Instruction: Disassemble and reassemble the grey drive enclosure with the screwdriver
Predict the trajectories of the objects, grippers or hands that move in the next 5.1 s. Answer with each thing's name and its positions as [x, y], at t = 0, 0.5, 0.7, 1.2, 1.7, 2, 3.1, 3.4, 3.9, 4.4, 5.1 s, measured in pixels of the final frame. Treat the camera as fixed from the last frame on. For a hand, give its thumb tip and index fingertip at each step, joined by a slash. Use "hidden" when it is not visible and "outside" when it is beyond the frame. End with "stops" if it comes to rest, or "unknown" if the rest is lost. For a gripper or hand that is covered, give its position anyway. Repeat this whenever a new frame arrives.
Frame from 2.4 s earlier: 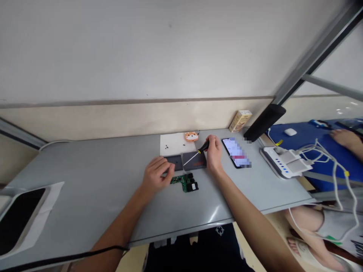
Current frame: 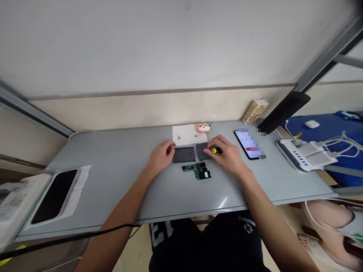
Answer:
black and yellow screwdriver: [216, 150] [216, 159] [214, 177] [200, 146] [199, 153] [197, 153] [197, 156] [208, 144] [211, 134] stops
green circuit board: [199, 171] [199, 171] [199, 171] [190, 146] [188, 152] stops
left hand: [173, 148]/[175, 147] [169, 148]/[172, 148] [170, 151]/[173, 150] [172, 153]/[174, 151] [171, 153]/[174, 151] [171, 154]/[174, 151] [173, 152]/[175, 152] [172, 152]/[174, 151] [190, 162]/[190, 147] stops
right hand: [208, 149]/[210, 148] [208, 162]/[207, 156] [205, 182]/[202, 171] [195, 154]/[190, 142] [191, 158]/[187, 147] [189, 159]/[187, 148] [192, 164]/[190, 153] [201, 141]/[197, 141] [218, 124]/[210, 133] [213, 127]/[208, 134] [217, 125]/[210, 133]

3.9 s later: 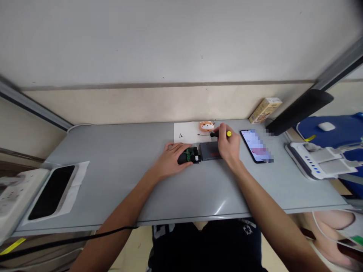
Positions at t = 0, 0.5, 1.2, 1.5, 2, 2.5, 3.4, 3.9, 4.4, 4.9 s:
black and yellow screwdriver: [216, 134] [213, 134] [215, 134] [215, 133] [210, 136] [211, 138] [207, 141] [207, 142] [204, 141] [207, 142]
left hand: [192, 162]/[192, 147] [192, 162]/[194, 147] [192, 162]/[193, 148] [192, 162]/[193, 147] [192, 162]/[193, 147] [186, 151]/[186, 145] [183, 147]/[183, 149] [184, 148]/[183, 150] [186, 152]/[187, 152] [193, 163]/[193, 145]
right hand: [224, 124]/[214, 133] [218, 126]/[212, 134] [223, 125]/[214, 132] [224, 125]/[214, 132] [223, 125]/[211, 134] [224, 126]/[213, 135] [217, 128]/[207, 139] [218, 128]/[208, 140] [211, 132]/[209, 136] [210, 132]/[209, 137]

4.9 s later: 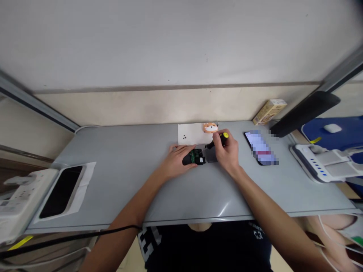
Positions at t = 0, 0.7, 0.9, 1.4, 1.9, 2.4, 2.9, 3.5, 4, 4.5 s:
black and yellow screwdriver: [212, 144] [211, 145] [209, 144] [206, 140] [205, 138] [204, 142] [207, 142] [211, 143] [209, 142] [208, 140]
left hand: [197, 164]/[198, 146] [197, 164]/[198, 151] [197, 164]/[197, 157] stops
right hand: [215, 134]/[214, 139] [211, 137]/[212, 141] [206, 136]/[210, 141] [203, 130]/[200, 134] [210, 128]/[207, 132] [211, 127]/[210, 133] [215, 126]/[212, 131] [215, 127]/[216, 134] [215, 127]/[214, 133] [217, 125]/[213, 130]

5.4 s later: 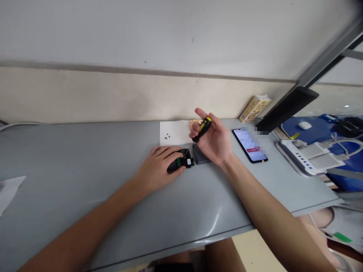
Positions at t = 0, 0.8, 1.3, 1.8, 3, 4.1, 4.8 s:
black and yellow screwdriver: [199, 134] [200, 136] [201, 137] [208, 125] [202, 128] [194, 131] [189, 136]
left hand: [183, 165]/[183, 159] [183, 166]/[184, 158] [183, 165]/[184, 158] [183, 166]/[184, 159] [162, 147]/[165, 148] [168, 148]/[171, 147] [160, 150]/[167, 152]
right hand: [212, 109]/[199, 117] [201, 118]/[202, 129] [204, 113]/[204, 126] [222, 111]/[215, 117] [196, 128]/[196, 124] [207, 117]/[202, 124] [199, 122]/[195, 128]

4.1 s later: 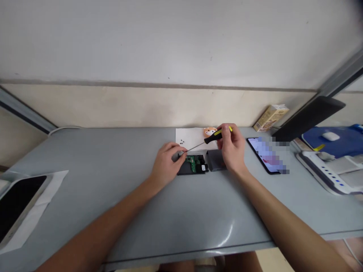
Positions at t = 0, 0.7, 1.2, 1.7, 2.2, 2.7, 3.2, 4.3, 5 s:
black and yellow screwdriver: [210, 138] [205, 142] [197, 143] [195, 140] [199, 140] [198, 140] [197, 137] [193, 138] [197, 139]
left hand: [185, 153]/[187, 152] [176, 154]/[182, 156] stops
right hand: [225, 125]/[219, 131] [216, 130]/[211, 135] [200, 132]/[201, 135] [193, 126]/[203, 135] [200, 120]/[203, 131] [206, 118]/[200, 126] [210, 117]/[199, 124] [203, 119]/[194, 124] [201, 121]/[202, 131]

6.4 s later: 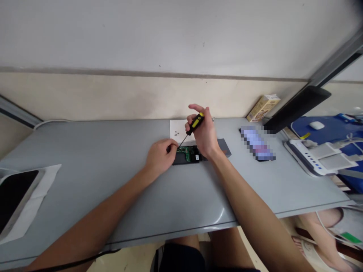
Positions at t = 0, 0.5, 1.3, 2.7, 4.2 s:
black and yellow screwdriver: [192, 129] [189, 129] [193, 133] [193, 133] [220, 125]
grey enclosure cover with orange logo: [218, 149] [218, 149] [218, 149] [218, 149] [195, 153]
left hand: [173, 146]/[179, 148] [173, 146]/[179, 147] [173, 147]/[178, 149] [174, 148]/[179, 149] [185, 169]/[187, 144]
right hand: [205, 105]/[192, 114] [203, 106]/[188, 115] [197, 110]/[197, 120] [193, 112]/[198, 121] [225, 110]/[214, 117]

